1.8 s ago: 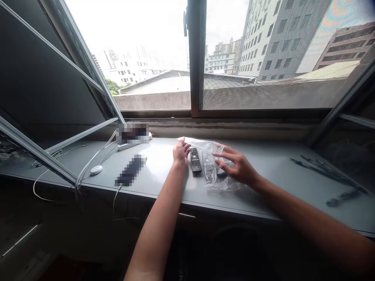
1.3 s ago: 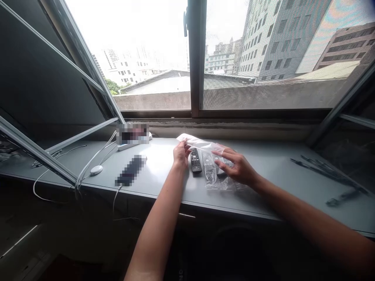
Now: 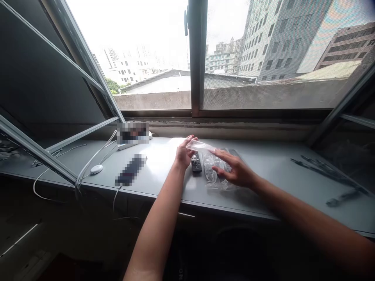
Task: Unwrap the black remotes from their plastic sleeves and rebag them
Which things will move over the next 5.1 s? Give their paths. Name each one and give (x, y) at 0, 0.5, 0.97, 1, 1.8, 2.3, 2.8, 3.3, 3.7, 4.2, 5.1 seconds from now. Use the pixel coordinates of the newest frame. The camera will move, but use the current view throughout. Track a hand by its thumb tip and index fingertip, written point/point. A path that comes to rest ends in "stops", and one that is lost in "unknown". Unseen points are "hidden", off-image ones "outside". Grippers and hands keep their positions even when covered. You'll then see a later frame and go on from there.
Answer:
black remote control: (196, 162) (196, 162) (194, 165) (194, 165) (197, 173) (201, 170) (205, 159) (213, 146) (214, 145) (221, 149) (221, 149)
clear plastic sleeve: (200, 146) (190, 141) stops
left hand: (192, 138)/(192, 136) (179, 138)/(179, 139) stops
right hand: (215, 168)/(209, 150) (205, 191)/(194, 175) (205, 191)/(193, 180) (205, 190)/(192, 181) (203, 193)/(192, 183) (209, 179)/(200, 171) (218, 160)/(208, 156) (219, 154)/(219, 148) (221, 154)/(218, 145) (222, 158)/(220, 151) (225, 147)/(222, 149)

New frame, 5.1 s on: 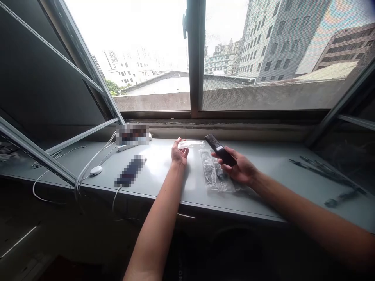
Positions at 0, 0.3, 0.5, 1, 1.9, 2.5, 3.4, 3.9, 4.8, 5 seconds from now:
black remote control: (220, 150) (224, 152) (224, 154) (223, 157) (214, 154) (210, 152) (203, 147) (205, 147) (194, 140) (195, 141)
clear plastic sleeve: (191, 144) (191, 144) (191, 144) (191, 144) (188, 143) (187, 139) (191, 138) (201, 142) (191, 136) (192, 137)
left hand: (180, 138)/(180, 139) (180, 138)/(180, 139) (180, 138)/(180, 139) (181, 138)/(180, 139) (178, 138)/(178, 140) (204, 145)/(204, 143) (206, 145)/(207, 145) (216, 159)/(215, 158) (205, 153)/(202, 149) (203, 154)/(201, 149)
right hand: (224, 147)/(221, 150) (224, 149)/(223, 150) (223, 152)/(223, 151) (219, 157)/(219, 153) (218, 157)/(216, 153) stops

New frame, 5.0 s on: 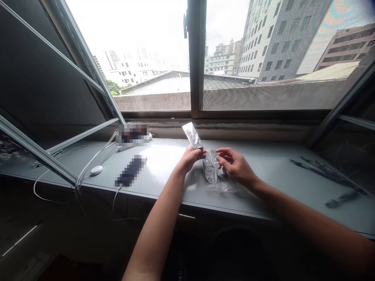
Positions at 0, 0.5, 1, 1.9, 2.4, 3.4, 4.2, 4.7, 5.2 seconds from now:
black remote control: (195, 140) (204, 140) (216, 143) (212, 151) (204, 148) hidden (197, 162) (198, 166) (196, 170)
clear plastic sleeve: (193, 137) (206, 137) (219, 141) (210, 150) (203, 147) hidden (196, 168) (198, 168) (196, 172)
left hand: (204, 154)/(202, 149) (201, 155)/(206, 150) (210, 157)/(209, 159) (205, 143)/(206, 152) (198, 139)/(197, 145) unknown
right hand: (216, 157)/(216, 154) (215, 160)/(213, 151) (213, 165)/(213, 142) (218, 158)/(216, 153) (212, 164)/(210, 148) (212, 170)/(203, 163) (215, 160)/(209, 156) (212, 167)/(208, 162) (208, 166)/(204, 160)

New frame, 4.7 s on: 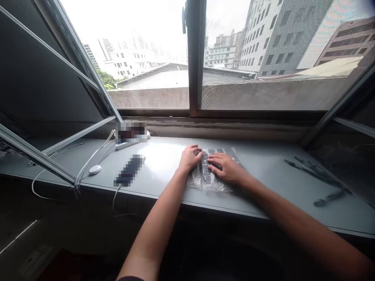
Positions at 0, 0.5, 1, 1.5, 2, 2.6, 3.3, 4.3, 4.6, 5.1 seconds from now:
black remote control: (196, 169) (194, 175) (193, 182) stops
clear plastic sleeve: (195, 171) (193, 176) (193, 182) stops
black remote control: (233, 155) (233, 155) (233, 155) (233, 155) (233, 155) (246, 171) (235, 158) (212, 171) stops
clear plastic sleeve: (234, 155) (234, 155) (234, 155) (234, 155) (234, 155) (247, 177) (236, 164) (215, 182) (214, 183) (213, 178)
left hand: (201, 153)/(202, 151) (199, 153)/(203, 152) (200, 154)/(204, 152) (200, 153)/(205, 152) (200, 150)/(202, 151) (202, 149)/(203, 151) (207, 144)/(209, 143) (206, 139)/(204, 147) (205, 139)/(207, 145) (206, 139)/(205, 149)
right hand: (209, 168)/(205, 163) (205, 167)/(201, 161) (206, 166)/(202, 159) (214, 160)/(211, 153) (235, 154)/(237, 154) (234, 154)/(239, 151) (236, 139)/(235, 134) (210, 157)/(208, 159) stops

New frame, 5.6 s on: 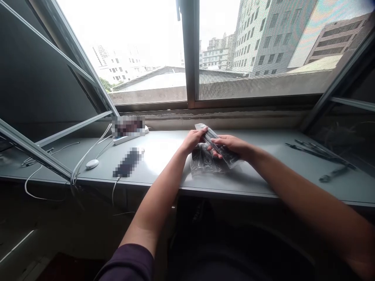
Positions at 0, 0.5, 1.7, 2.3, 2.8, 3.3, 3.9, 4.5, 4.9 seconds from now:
black remote control: (219, 145) (215, 143) (220, 145) (221, 141) (219, 150) (220, 140) (224, 136) (222, 132) (218, 130)
clear plastic sleeve: (216, 143) (207, 136) (190, 130) (190, 125) (191, 132) (186, 138) (182, 150) (184, 156) (183, 158)
left hand: (209, 126)/(207, 136) (203, 123)/(203, 133) (181, 123)/(184, 127) (191, 122)/(198, 121) (181, 123)/(192, 123) (184, 129)/(180, 126) (182, 144)/(182, 134) (190, 143)/(190, 142) (185, 142)/(184, 142)
right hand: (210, 141)/(210, 145) (211, 142)/(211, 144) (211, 143)/(211, 144) (213, 139)/(209, 141) (213, 150)/(205, 151) (213, 138)/(209, 140) (227, 122)/(214, 131) (222, 129)/(219, 127) (217, 132)/(215, 125)

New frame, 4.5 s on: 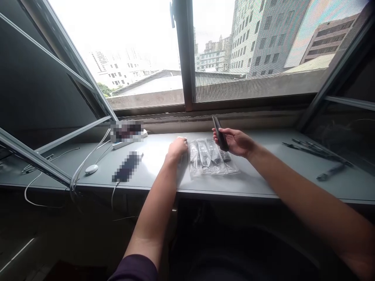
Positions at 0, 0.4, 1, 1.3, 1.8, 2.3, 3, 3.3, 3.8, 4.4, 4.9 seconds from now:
black remote control: (220, 133) (215, 132) (215, 133) (214, 133) (213, 136) (212, 135) (218, 132) (214, 131) (219, 133) (216, 138) (209, 134)
clear plastic sleeve: (183, 158) (182, 160) (184, 164) (167, 161) stops
left hand: (188, 145)/(189, 144) (184, 145)/(183, 144) (190, 140)/(185, 143) (188, 142)/(182, 143) (199, 125)/(207, 130) (209, 132)/(212, 133) (208, 130)/(212, 130) (207, 131)/(209, 128) (202, 127)/(206, 125) (207, 132)/(209, 129) (201, 128)/(201, 125)
right hand: (219, 130)/(217, 129) (214, 134)/(212, 127) (212, 135)/(212, 132) (212, 136)/(212, 132) (211, 135)/(208, 133) (212, 134)/(207, 134) (215, 133)/(215, 132) (212, 139)/(209, 132) (214, 130)/(212, 131) (212, 133)/(212, 136) (210, 139)/(207, 138)

